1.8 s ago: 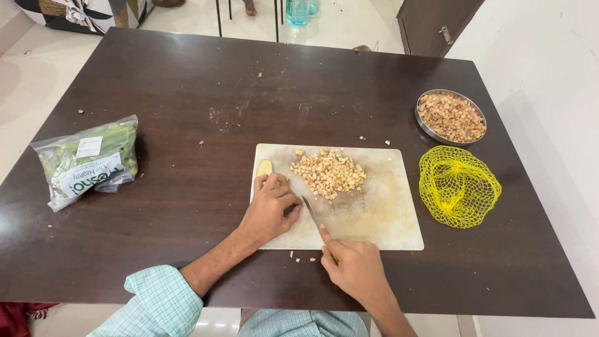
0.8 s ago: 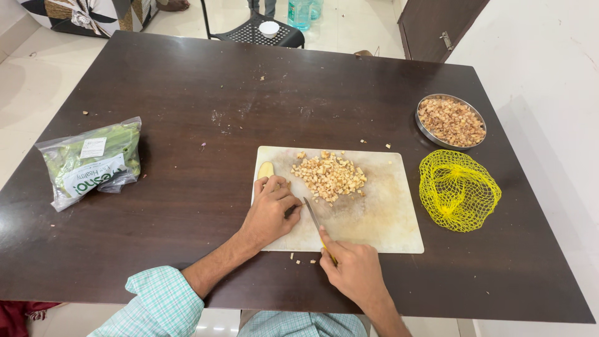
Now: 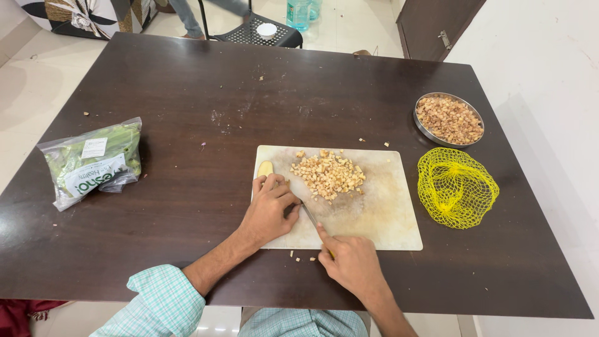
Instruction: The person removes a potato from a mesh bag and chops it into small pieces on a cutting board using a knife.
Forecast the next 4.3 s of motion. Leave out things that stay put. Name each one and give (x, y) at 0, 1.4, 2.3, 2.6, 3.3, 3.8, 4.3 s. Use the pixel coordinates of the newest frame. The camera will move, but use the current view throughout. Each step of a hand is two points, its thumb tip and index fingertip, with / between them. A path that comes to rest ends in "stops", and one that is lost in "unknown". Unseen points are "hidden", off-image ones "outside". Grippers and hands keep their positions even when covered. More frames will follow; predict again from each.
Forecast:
yellow-handled knife: (319, 232) (325, 255) (319, 247) (322, 249) (364, 215) (359, 218) (358, 218)
left hand: (297, 210)/(297, 205) (299, 209)/(298, 204) (298, 206)/(297, 201) (292, 208)/(303, 199) (286, 207)/(294, 178) (286, 200)/(299, 170) (289, 198)/(301, 174)
right hand: (323, 249)/(318, 225) (324, 268)/(321, 240) (316, 261)/(314, 231) (326, 263)/(317, 238) (364, 226)/(368, 207) (360, 229)/(362, 209) (358, 230)/(361, 210)

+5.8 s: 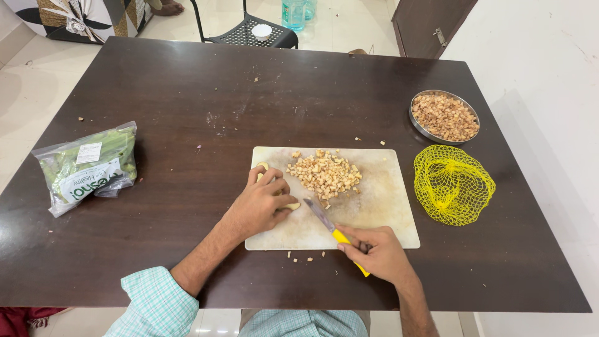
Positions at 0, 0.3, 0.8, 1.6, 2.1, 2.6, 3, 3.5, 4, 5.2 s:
yellow-handled knife: (337, 235) (335, 237) (335, 237) (334, 238) (335, 236) (341, 231) (341, 231) (342, 242) (338, 238) (328, 245)
pale potato wedge: (290, 206) (291, 205) (291, 206) (287, 207) (287, 207) (288, 207) (297, 204) (304, 211) (307, 210) (310, 211)
potato slice with brown skin: hidden hidden hidden (282, 187) (272, 196) stops
left hand: (288, 214)/(293, 204) (290, 213)/(293, 204) (291, 209)/(288, 205) (284, 191)/(278, 188) (275, 189)/(270, 186) (286, 215)/(280, 205) (295, 209)/(289, 204) (294, 226)/(300, 218) (312, 223)/(304, 211) (308, 218)/(305, 209)
right hand: (343, 247)/(339, 224) (341, 252)/(336, 226) (342, 252)/(336, 227) (340, 252)/(336, 228) (340, 251)/(336, 226) (344, 245)/(340, 218) (342, 246)/(338, 217) (348, 256)/(335, 225) (342, 250)/(332, 221) (329, 255)/(321, 221)

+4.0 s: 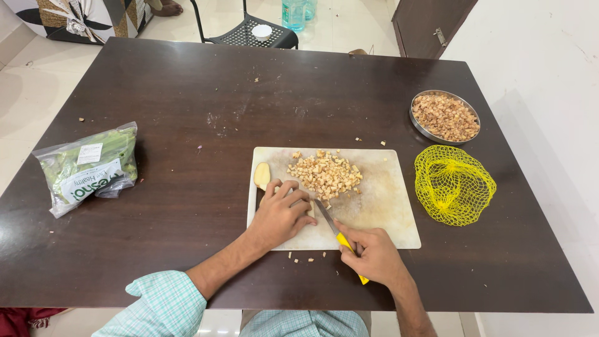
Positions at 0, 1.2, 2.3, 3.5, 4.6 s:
yellow-handled knife: (341, 239) (331, 245) (333, 252) (344, 257) (335, 245)
left hand: (314, 223)/(307, 211) (310, 218)/(308, 209) (309, 217)/(308, 211) (307, 216)/(315, 206) (301, 222)/(308, 216)
right hand: (344, 250)/(334, 221) (331, 255)/(324, 221) (334, 261)/(325, 230) (343, 267)/(339, 241) (335, 248)/(330, 224)

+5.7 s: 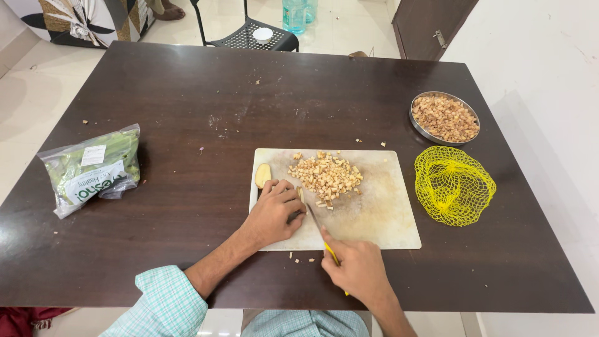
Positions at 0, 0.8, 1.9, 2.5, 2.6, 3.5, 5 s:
yellow-handled knife: (327, 246) (345, 238) (344, 239) (331, 233) (329, 231) (323, 233) (319, 239)
left hand: (302, 216)/(302, 211) (300, 208)/(305, 186) (300, 212)/(307, 199) (295, 214)/(304, 205) (294, 214)/(303, 207) (294, 212)/(298, 207) (295, 208)/(294, 203)
right hand: (328, 252)/(323, 227) (342, 246)/(341, 221) (347, 248)/(346, 227) (330, 241)/(324, 219) (329, 238)/(324, 218) (324, 242)/(317, 220) (320, 248)/(314, 226)

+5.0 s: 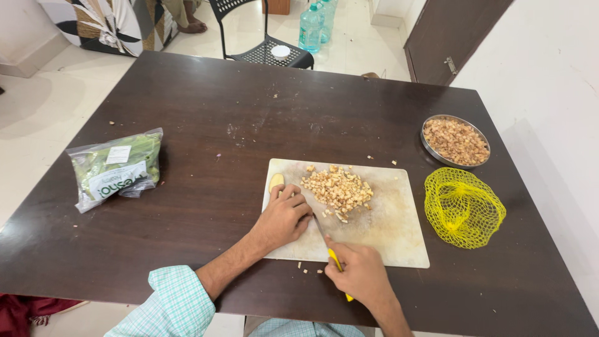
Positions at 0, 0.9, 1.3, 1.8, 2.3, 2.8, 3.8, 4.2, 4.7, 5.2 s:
yellow-handled knife: (330, 251) (328, 259) (334, 250) (363, 234) (355, 234) (353, 237) (342, 249) stops
potato slice with brown skin: hidden hidden hidden (292, 215) (295, 221) (314, 218) (315, 214) stops
left hand: (308, 220)/(308, 214) (308, 216)/(307, 212) (301, 212)/(312, 204) (296, 222)/(291, 215) (285, 220)/(286, 217) (308, 221)/(311, 211) (310, 219)/(314, 215) stops
right hand: (331, 260)/(326, 238) (326, 269)/(322, 241) (333, 262)/(328, 241) (366, 242)/(370, 234) (361, 244)/(364, 239) (358, 245)/(359, 237) (340, 253)/(337, 234) (335, 252)/(330, 234) stops

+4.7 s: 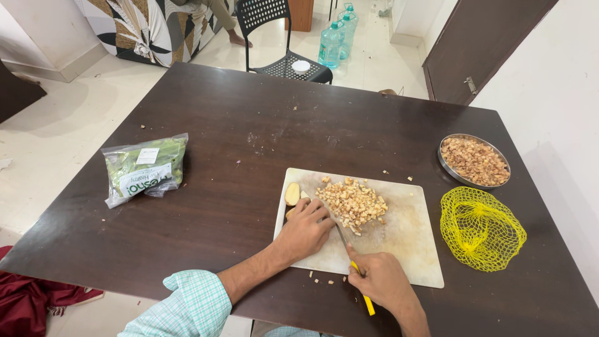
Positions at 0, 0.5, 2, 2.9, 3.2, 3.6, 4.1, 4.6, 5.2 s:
yellow-handled knife: (353, 262) (354, 263) (356, 270) (352, 265) (352, 280) (346, 264) (348, 269) (347, 282) (342, 270)
right hand: (351, 270)/(345, 248) (351, 268)/(347, 243) (354, 282)/(346, 253) (348, 270)/(346, 242) (348, 282)/(343, 254) (343, 268)/(340, 240) (345, 274)/(343, 246) (347, 291)/(338, 261) (338, 272)/(336, 251)

